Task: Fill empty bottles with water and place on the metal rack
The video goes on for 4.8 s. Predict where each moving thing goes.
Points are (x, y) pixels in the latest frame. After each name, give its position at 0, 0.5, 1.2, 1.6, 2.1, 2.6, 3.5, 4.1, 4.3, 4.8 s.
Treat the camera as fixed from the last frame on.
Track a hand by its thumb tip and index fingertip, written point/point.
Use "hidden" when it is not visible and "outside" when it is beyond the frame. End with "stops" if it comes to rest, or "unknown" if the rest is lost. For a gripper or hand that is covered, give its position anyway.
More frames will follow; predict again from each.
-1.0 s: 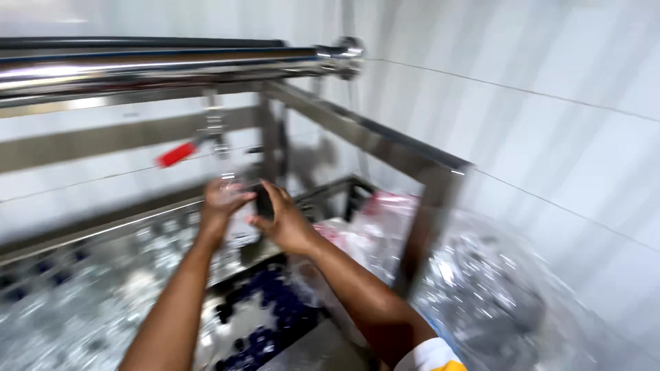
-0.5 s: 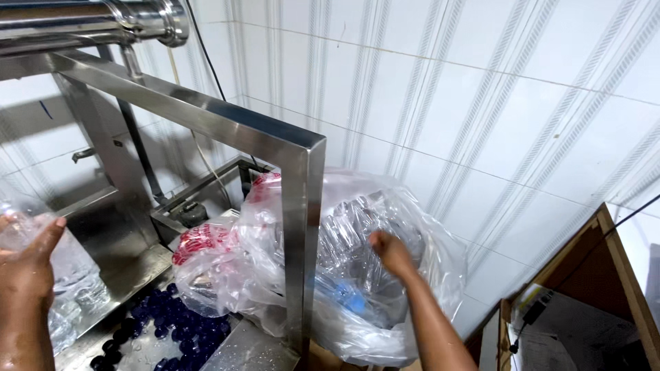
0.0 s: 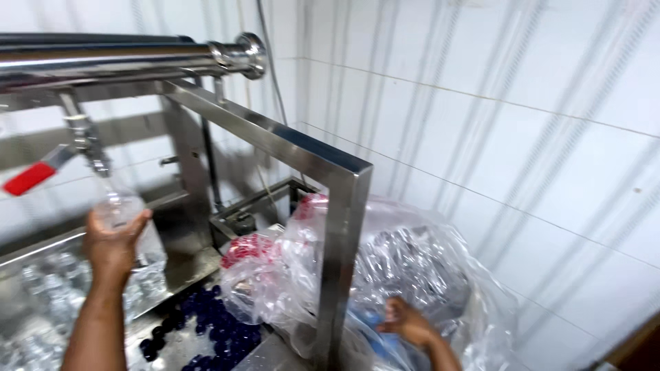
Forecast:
clear plastic bottle: (132, 231) (124, 228) (118, 226) (91, 238) (99, 226) (45, 356) outside hidden hidden hidden
clear plastic bottle: hidden (363, 249) (186, 203) (144, 205) (165, 206) (117, 235) (118, 238) (136, 237) (125, 238) (129, 248)
left hand: (149, 211)/(117, 207) (143, 214)/(111, 204) (143, 214)/(109, 208) (119, 244)/(75, 231) (127, 236)/(80, 222) (92, 354)/(33, 358) outside (161, 218)/(123, 197) (149, 224)/(117, 205) (139, 219)/(122, 211)
right hand: (378, 329)/(386, 305) (339, 296)/(335, 229) (187, 240)/(203, 208) (145, 240)/(168, 201) (168, 241)/(183, 204) (95, 252)/(111, 222) (92, 261)/(123, 230) (129, 256)/(144, 217) (216, 251)/(224, 207) (404, 293)/(428, 285)

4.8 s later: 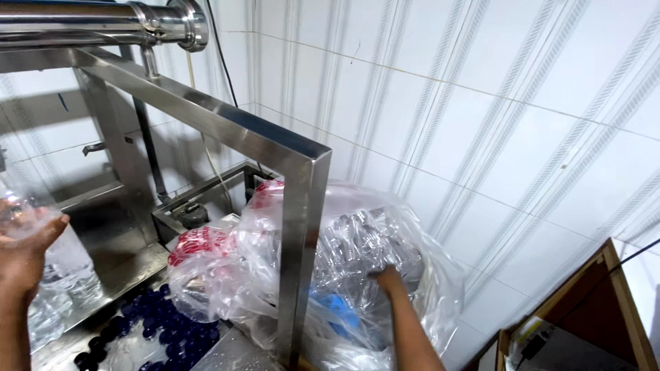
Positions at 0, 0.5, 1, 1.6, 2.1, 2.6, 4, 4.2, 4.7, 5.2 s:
clear plastic bottle: (52, 250) (48, 240) (41, 235) (29, 227) (19, 225) outside outside outside outside hidden
clear plastic bottle: hidden (423, 191) (87, 224) (78, 219) (70, 213) (37, 217) (17, 248) (23, 246) (16, 243) (21, 240)
left hand: (62, 215)/(37, 206) (64, 219)/(9, 207) (64, 220)/(8, 203) (41, 228)/outside (40, 225)/outside outside outside outside outside outside
right hand: (365, 272)/(387, 262) (389, 219)/(408, 193) (61, 282)/(103, 198) (55, 251)/(86, 204) (55, 243)/(75, 191) (8, 245)/(33, 190) outside/(4, 212) outside/(9, 210) outside/(5, 213) outside/(15, 205)

